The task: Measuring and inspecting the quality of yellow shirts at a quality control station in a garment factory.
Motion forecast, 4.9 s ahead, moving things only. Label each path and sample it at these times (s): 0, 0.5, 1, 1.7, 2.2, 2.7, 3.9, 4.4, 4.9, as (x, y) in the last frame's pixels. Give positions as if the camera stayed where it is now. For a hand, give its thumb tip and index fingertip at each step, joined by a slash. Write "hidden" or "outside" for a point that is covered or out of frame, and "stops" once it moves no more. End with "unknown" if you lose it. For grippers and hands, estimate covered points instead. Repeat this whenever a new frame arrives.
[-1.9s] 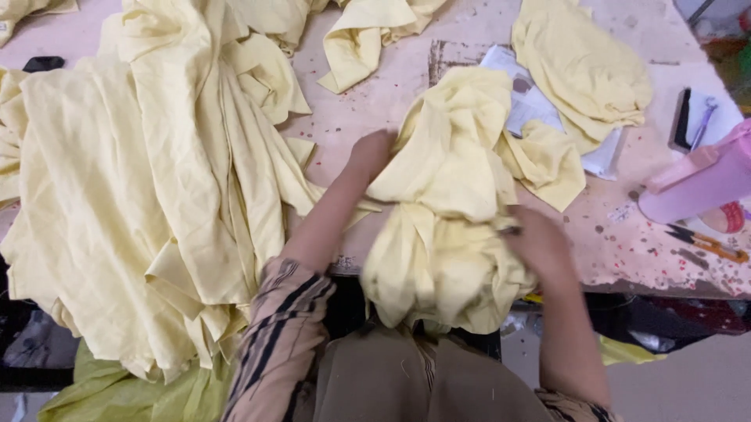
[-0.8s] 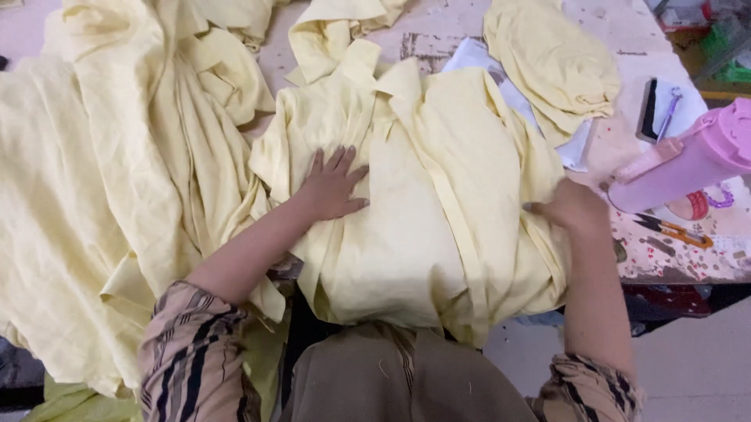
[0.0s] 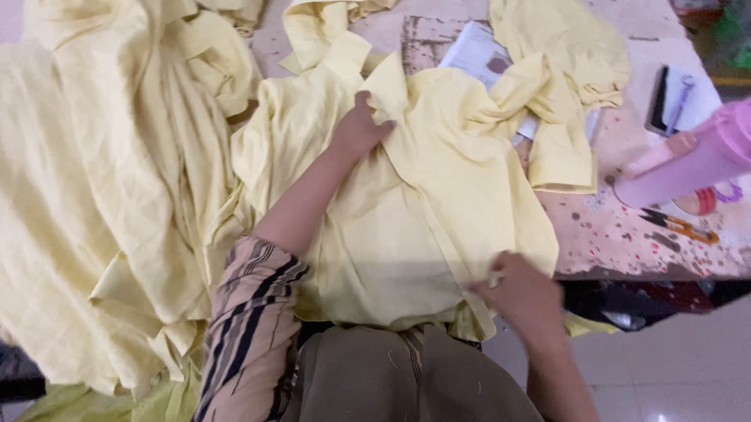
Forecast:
yellow collared shirt: (405, 199) (395, 200) (389, 197) (394, 200) (378, 201) (367, 204) (392, 197) (387, 197) (398, 184)
small white marking chalk: (495, 279) (416, 296) hidden hidden hidden hidden (380, 137) (380, 133) (414, 120)
left hand: (389, 125)/(369, 101) (349, 91)/(343, 60) (371, 212)/(382, 188) (416, 225)/(414, 176) (319, 226)/(311, 215) (300, 254)/(291, 252) (189, 179)/(177, 159) (257, 180)/(248, 172) (262, 143)/(249, 146)
right hand: (469, 277)/(496, 275) (427, 297)/(422, 288) (528, 220)/(536, 225) (508, 164)/(512, 163) (389, 106)/(386, 95) (357, 108)/(368, 100) (376, 135)/(381, 122) (376, 127)/(383, 111) (406, 119)/(412, 106)

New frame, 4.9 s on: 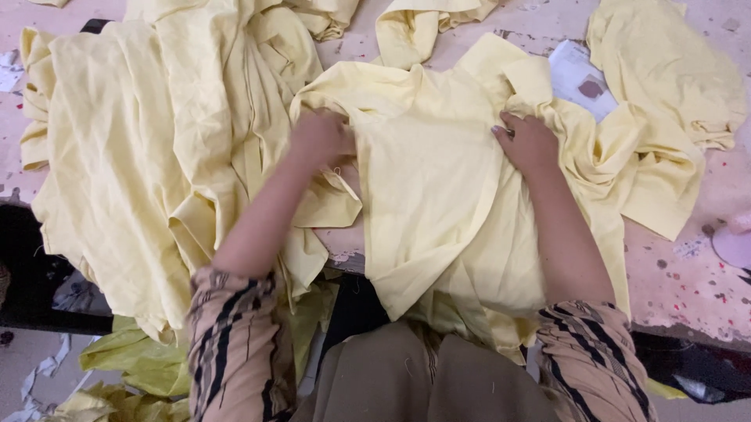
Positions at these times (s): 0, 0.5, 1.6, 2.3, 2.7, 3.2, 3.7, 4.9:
yellow collared shirt: (475, 193) (471, 194) (478, 204) (486, 206) (469, 201) (471, 197) (474, 194) (483, 191)
small white marking chalk: (502, 130) (501, 135) hidden hidden (514, 131) (509, 113) (513, 109) (513, 98)
left hand: (352, 133)/(339, 134) (357, 204)/(348, 199) (424, 263)/(418, 233) (447, 289)/(442, 277) (499, 264)/(508, 218) (486, 126)/(486, 128) (477, 107)/(477, 99) (487, 187)/(475, 173)
right hand: (495, 128)/(502, 116) (496, 132)/(501, 119) (504, 214)/(504, 214) (453, 315)/(463, 300) (511, 134)/(508, 131) (500, 120)/(508, 115) (500, 114)/(511, 112) (509, 99)/(509, 94)

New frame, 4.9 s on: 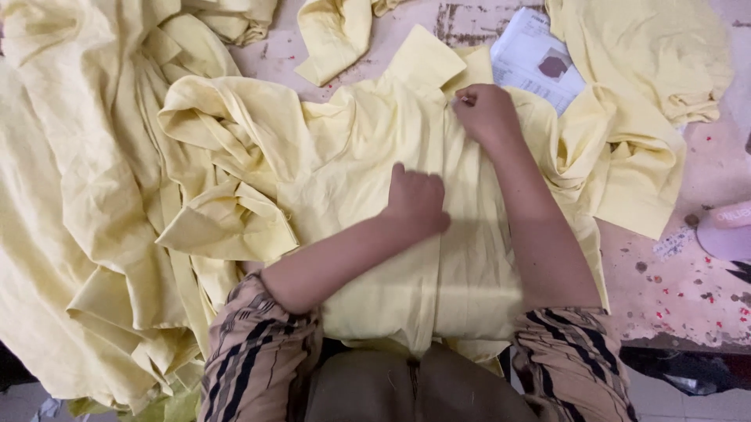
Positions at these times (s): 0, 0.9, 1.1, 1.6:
left hand: (443, 215)/(428, 198) (420, 276)/(410, 264) (445, 291)/(416, 293) (459, 177)/(445, 131)
right hand: (457, 104)/(458, 96) (450, 117)/(453, 116) (451, 113)/(456, 117) (446, 108)/(444, 99)

